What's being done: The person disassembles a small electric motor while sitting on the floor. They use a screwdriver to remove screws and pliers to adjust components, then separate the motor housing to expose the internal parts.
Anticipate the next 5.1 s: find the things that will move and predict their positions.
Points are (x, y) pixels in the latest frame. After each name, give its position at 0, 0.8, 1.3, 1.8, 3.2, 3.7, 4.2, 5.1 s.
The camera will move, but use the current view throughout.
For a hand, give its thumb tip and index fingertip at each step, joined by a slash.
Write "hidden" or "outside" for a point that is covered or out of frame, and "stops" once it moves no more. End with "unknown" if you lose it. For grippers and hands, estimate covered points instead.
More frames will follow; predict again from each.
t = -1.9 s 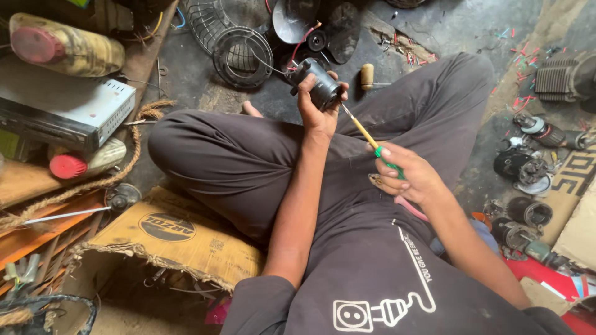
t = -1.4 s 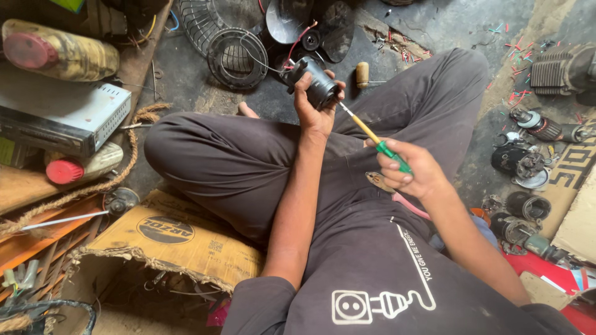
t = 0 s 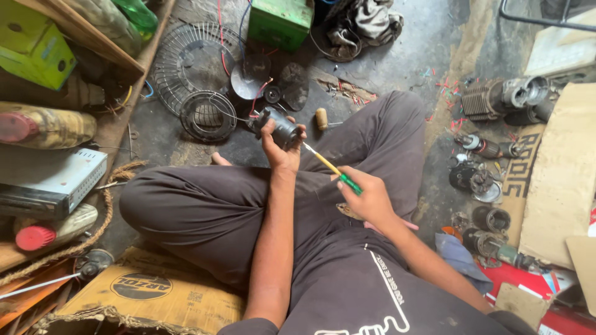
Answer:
green and yellow screwdriver: (340, 175) (340, 177) (342, 175) (343, 173) (347, 173) (352, 173) (352, 164) (352, 143)
right hand: (346, 179)/(341, 171) (343, 176)/(330, 182) (345, 180)/(331, 181) (347, 178)/(333, 177) (347, 181)/(345, 165) (358, 179)/(357, 164) (366, 167)/(364, 164) (368, 155)/(374, 150)

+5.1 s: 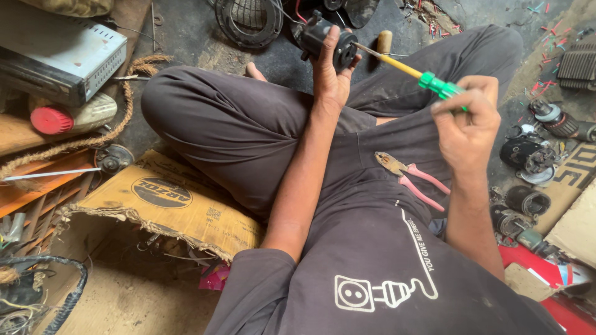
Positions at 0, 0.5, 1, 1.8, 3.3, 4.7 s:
green and yellow screwdriver: (423, 79) (419, 86) (425, 80) (418, 101) (391, 106) (400, 88)
left hand: (333, 34)/(327, 29) (334, 33)/(331, 28) (336, 34)/(335, 28) (331, 34)/(335, 31) (329, 31)/(333, 32) (326, 23)/(327, 25)
right hand: (437, 100)/(448, 94) (440, 94)/(449, 94) (444, 96)/(455, 86) (433, 108)/(438, 102) (410, 115)/(408, 107) (412, 107)/(419, 96)

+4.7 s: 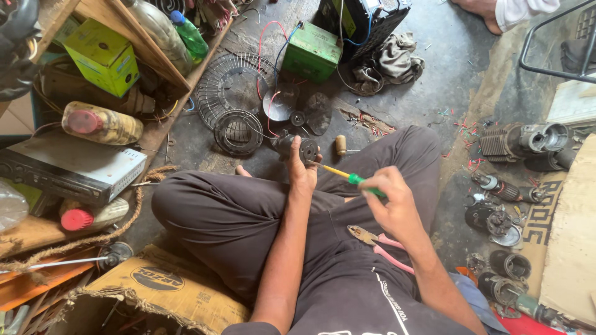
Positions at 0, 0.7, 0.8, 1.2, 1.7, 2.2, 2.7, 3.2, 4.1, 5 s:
green and yellow screwdriver: (351, 178) (352, 180) (354, 182) (350, 178) (351, 182) (351, 176) (346, 175) (348, 173) (364, 177) (447, 113)
right hand: (363, 190)/(366, 182) (366, 192)/(370, 182) (368, 187)/(378, 170) (364, 187)/(366, 180) (362, 191)/(369, 176) (362, 184)/(368, 175) (357, 187)/(358, 180) (364, 188)/(365, 181) (383, 179)/(384, 172) (316, 175)/(310, 139)

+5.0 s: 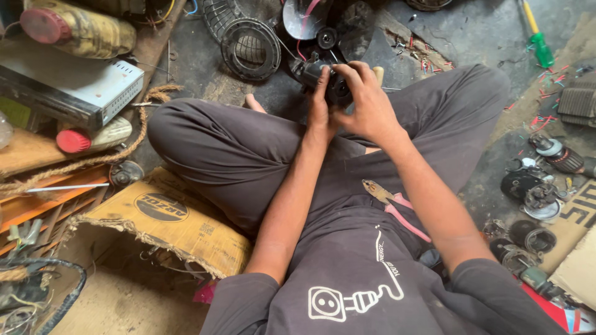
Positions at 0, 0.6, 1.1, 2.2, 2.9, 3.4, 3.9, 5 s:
small black electric motor: (321, 79) (329, 79) (329, 78) (354, 92) (340, 78) (360, 95) (348, 84) (356, 102)
round black motor end cap: (340, 87) (399, 52) (408, 45) stops
left hand: (324, 71)/(333, 68) (322, 69)/(343, 74) (316, 70)/(343, 73) (361, 99)/(345, 66) (344, 84)/(322, 61) (366, 109)/(362, 73) (346, 77)/(344, 69) (348, 83)/(360, 108)
right hand: (339, 111)/(338, 65) (386, 66)/(402, 29) (397, 61)/(418, 20) (428, 70)/(436, 59) (433, 68)/(437, 59) (421, 66)/(424, 59) (435, 76)/(440, 67) (350, 121)/(366, 85)

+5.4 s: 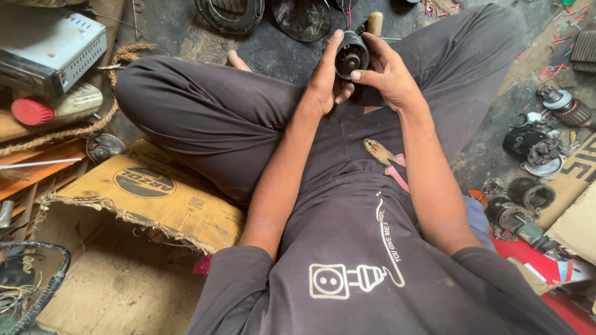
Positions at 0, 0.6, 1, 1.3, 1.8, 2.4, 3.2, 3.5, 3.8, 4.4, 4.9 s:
small black electric motor: (351, 55) (350, 53) (347, 50) (347, 53) (344, 49) (342, 49) (340, 49) (339, 50) (334, 50) (335, 48) (342, 47)
small round bearing disc: (351, 62) (350, 62) hidden hidden hidden hidden (371, 58) (370, 53) (367, 55) (420, 35) (440, 38)
left hand: (333, 32)/(353, 63) (336, 32)/(355, 62) (354, 43)/(333, 50) (354, 41)/(346, 52) (348, 36)/(347, 49) (343, 33)/(343, 50) (328, 25)/(345, 50) (327, 26)/(346, 56) (324, 26)/(341, 51) (325, 25)/(343, 52) (330, 24)/(348, 51)
right hand: (354, 78)/(361, 35) (350, 74)/(369, 29) (354, 72)/(366, 53) (356, 68)/(367, 54) (349, 65)/(362, 51) (351, 64)/(363, 57) (373, 75)/(375, 40) (371, 65)/(373, 41) (374, 53)/(367, 50) (438, 41)/(420, 35) (463, 39)/(441, 30)

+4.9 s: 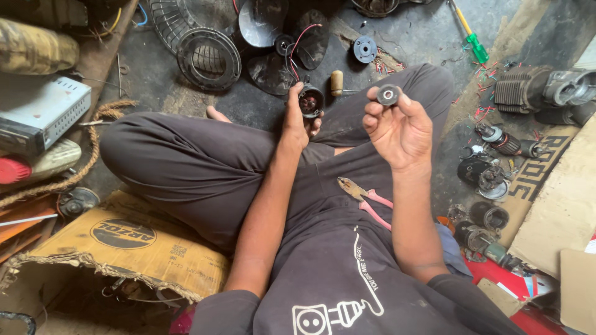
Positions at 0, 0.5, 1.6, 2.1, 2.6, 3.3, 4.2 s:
small black electric motor: (310, 100) (318, 99) (312, 104) (311, 100) (322, 94) stops
small round bearing disc: (388, 95) (351, 99) (319, 108) (312, 101) hidden hidden hidden
black smartphone: hidden hidden hidden outside (424, 57) (191, 187) (201, 183)
left hand: (298, 82)/(315, 103) (310, 82)/(324, 100) (303, 87)/(317, 103) (302, 79)/(316, 100) (321, 74)/(331, 95) (320, 93)/(320, 106) (329, 88)/(313, 93)
right hand: (406, 95)/(388, 89) (348, 114)/(355, 91) (331, 112)/(335, 95) outside (546, 10)/(483, 3) (219, 169)/(192, 195) (243, 223)/(231, 173)

